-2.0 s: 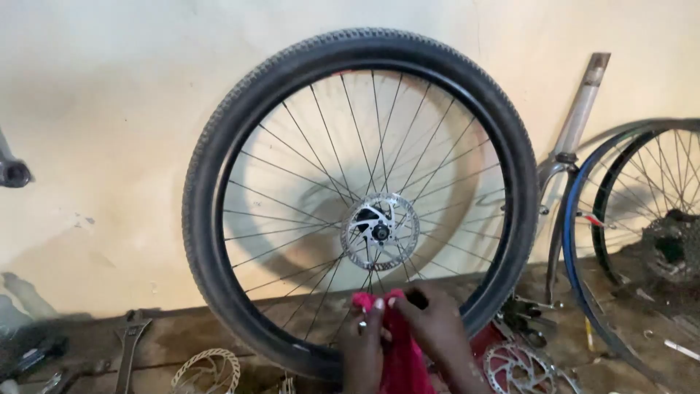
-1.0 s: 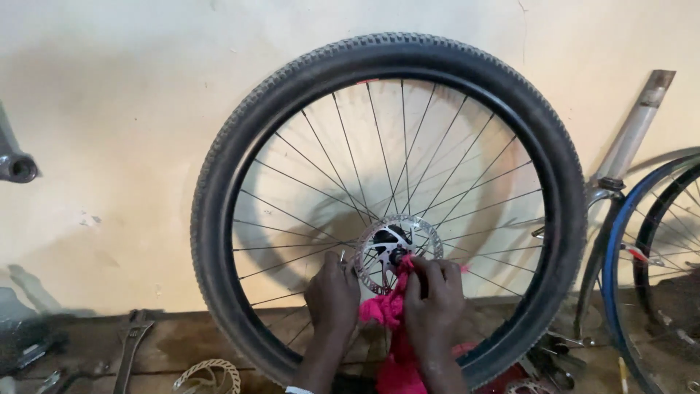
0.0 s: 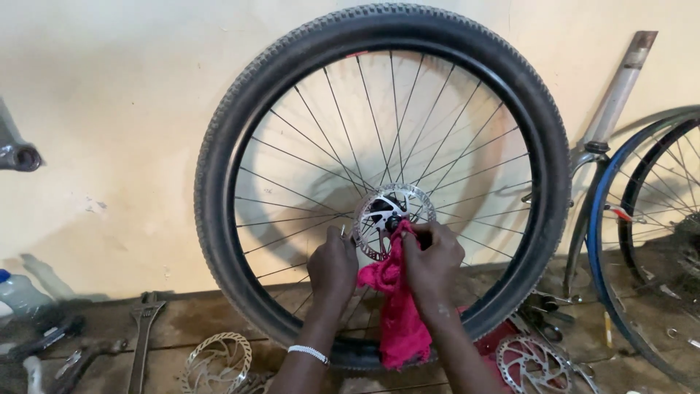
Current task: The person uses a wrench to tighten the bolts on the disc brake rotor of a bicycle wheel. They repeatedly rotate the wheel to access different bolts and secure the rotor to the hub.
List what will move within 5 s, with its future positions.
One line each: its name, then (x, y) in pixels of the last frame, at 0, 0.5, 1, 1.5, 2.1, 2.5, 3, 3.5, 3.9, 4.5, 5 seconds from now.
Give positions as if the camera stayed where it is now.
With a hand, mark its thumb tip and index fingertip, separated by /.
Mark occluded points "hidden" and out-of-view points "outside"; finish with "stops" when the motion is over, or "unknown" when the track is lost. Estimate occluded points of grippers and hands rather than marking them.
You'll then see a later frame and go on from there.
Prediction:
pink cloth rag: (399, 306) (374, 305) (376, 308) (366, 320) (374, 321) (387, 320) (406, 310) (396, 338) (394, 377) outside outside
black folding multi-tool wrench: (346, 234) (347, 233) (347, 233) (345, 235) (347, 234) (346, 235) (345, 236) (338, 251) (417, 310) (507, 378) (528, 380)
left hand: (346, 239)/(343, 242) (346, 237)/(342, 240) (350, 237)/(345, 242) (347, 239)/(343, 245) (347, 237)/(343, 243) (348, 238)/(344, 242) (346, 241)/(344, 243) (346, 250)/(340, 254) (434, 324)/(433, 328) (496, 368)/(503, 372) (498, 369)/(497, 356)
right hand: (406, 235)/(409, 229) (385, 252)/(381, 244) (383, 229)/(384, 224) (383, 227)/(391, 230) (381, 213)/(395, 224) (392, 235)/(407, 244) (410, 209)/(428, 216) (397, 276)/(409, 284) (447, 322)/(443, 342) (513, 384)/(511, 387) (519, 381)/(514, 385)

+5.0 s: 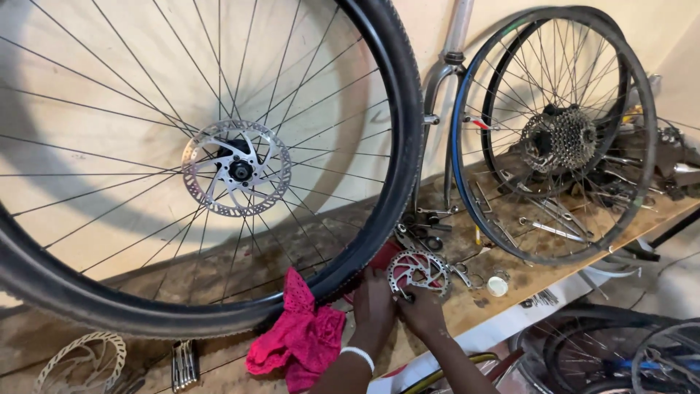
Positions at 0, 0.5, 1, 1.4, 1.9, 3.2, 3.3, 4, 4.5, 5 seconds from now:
black folding multi-tool wrench: (405, 294) (380, 247) (313, 233) (300, 229) (280, 208) (262, 197) (261, 198) (236, 216) (249, 201) (240, 202)
small rotor bolt: hidden hidden (278, 211) (275, 208) (262, 190) (245, 179) (242, 181) (214, 189) (229, 187) (222, 185)
left hand: (382, 291)/(381, 280) (344, 245)/(344, 243) (276, 217)/(286, 211) (272, 211)/(282, 206) (262, 193)/(272, 189) (252, 190)/(269, 186) (250, 193)/(267, 188) (234, 181)/(263, 192) (252, 194)/(254, 208) (230, 187)/(272, 196)
right hand: (398, 298)/(395, 301) (372, 250)/(366, 234) (300, 235)/(300, 223) (287, 230)/(284, 214) (271, 213)/(272, 199) (248, 203)/(265, 195) (240, 202)/(264, 201) (199, 234)/(240, 214) (258, 187)/(240, 215) (219, 206)/(245, 202)

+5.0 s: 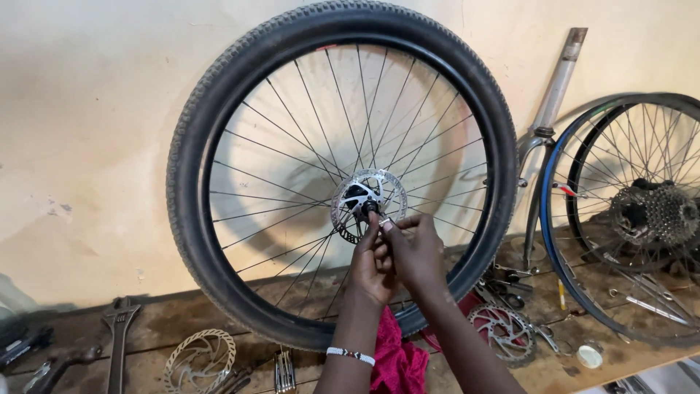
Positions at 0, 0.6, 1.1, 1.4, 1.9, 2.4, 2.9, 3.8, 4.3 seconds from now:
left hand: (374, 216)/(401, 228) (381, 215)/(396, 218) (384, 231)/(382, 244) (384, 228)/(395, 230) (377, 235)/(388, 242) (376, 230)/(387, 237) (383, 226)/(393, 242) (374, 217)/(386, 231) (377, 227)/(393, 228)
right hand: (377, 228)/(390, 228) (372, 233)/(391, 244) (393, 220)/(380, 247) (375, 238)/(396, 241) (394, 233)/(386, 257) (375, 246)/(391, 240) (406, 224)/(388, 246) (364, 230)/(385, 231) (383, 220)/(390, 244)

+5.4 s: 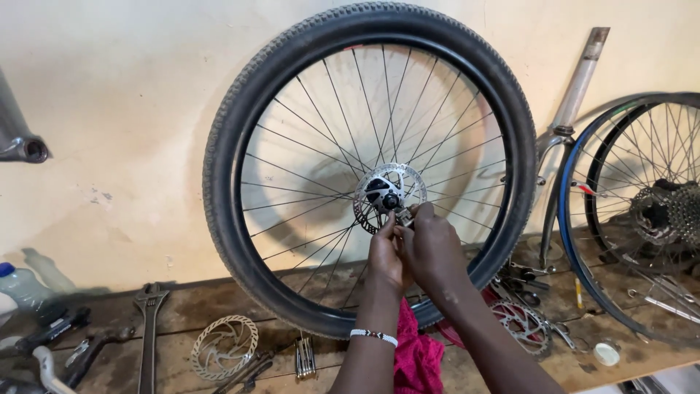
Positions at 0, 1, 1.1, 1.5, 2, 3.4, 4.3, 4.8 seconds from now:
left hand: (389, 213)/(403, 223) (407, 209)/(412, 211) (404, 207)/(408, 217) (400, 216)/(406, 228) (404, 206)/(409, 221) (404, 207)/(413, 228) (395, 198)/(400, 217) (402, 205)/(407, 218)
right hand: (397, 231)/(414, 221) (402, 235)/(410, 213) (405, 230)/(413, 211) (413, 205)/(405, 239) (404, 212)/(419, 214) (420, 212)/(407, 227) (401, 215)/(415, 228) (415, 208)/(403, 220)

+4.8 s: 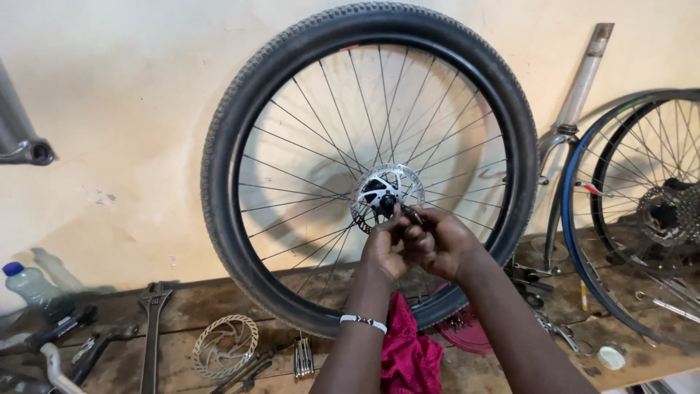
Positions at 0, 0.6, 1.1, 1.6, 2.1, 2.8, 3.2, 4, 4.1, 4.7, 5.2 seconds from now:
black folding multi-tool wrench: (412, 217) (405, 218) (404, 216) (406, 217) (413, 217) (410, 218) (416, 224) (492, 309) (494, 318) (480, 319) (508, 307)
left hand: (401, 207)/(405, 219) (403, 206)/(403, 219) (397, 204)/(401, 218) (396, 203)/(405, 215) (400, 214)/(404, 231) (399, 208)/(398, 227) (402, 214)/(406, 231) (455, 316)/(464, 314) (451, 323)/(460, 320) (471, 323)/(479, 318) (480, 301)/(482, 300)
right hand: (412, 209)/(401, 221) (396, 230)/(409, 219) (395, 228)/(408, 218) (410, 208)/(421, 237) (421, 211)/(406, 225) (399, 211)/(391, 229) (402, 220)/(397, 234) (482, 309)/(485, 310) (478, 319)/(482, 321) (475, 326)/(478, 319) (491, 300)/(488, 306)

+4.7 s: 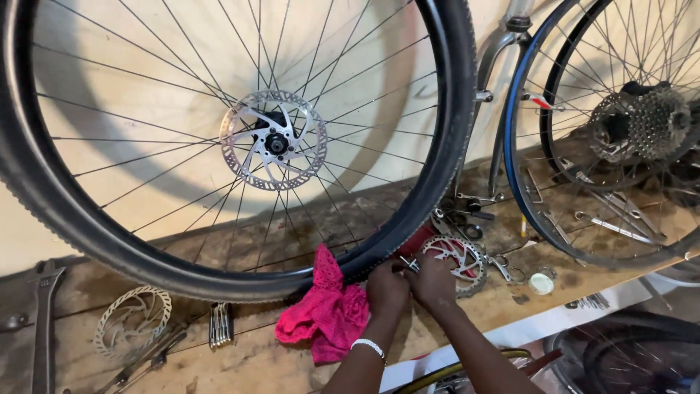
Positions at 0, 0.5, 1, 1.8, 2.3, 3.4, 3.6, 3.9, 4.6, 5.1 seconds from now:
black folding multi-tool wrench: (411, 265) (431, 258) (392, 239) (316, 211) (287, 191) (269, 193) (260, 189) (254, 186) (235, 175) (230, 177)
small rotor bolt: hidden hidden (367, 230) (292, 175) (269, 161) (250, 162) (246, 160) (240, 161) (226, 161) (211, 162)
left hand: (398, 273)/(408, 266) (403, 252)/(406, 250) (361, 226)/(357, 227) (284, 182)/(297, 174) (270, 168)/(280, 158) (258, 170)/(265, 165) (247, 160)/(259, 158) (243, 161)/(252, 160) (240, 166)/(254, 173) (239, 164)/(246, 173)
right hand: (405, 273)/(410, 264) (413, 251)/(410, 258) (371, 242)/(373, 236) (296, 212)/(304, 200) (273, 196)/(286, 193) (264, 203)/(263, 182) (248, 196)/(262, 186) (238, 191)/(246, 182) (238, 149)/(235, 192) (216, 177)/(235, 182)

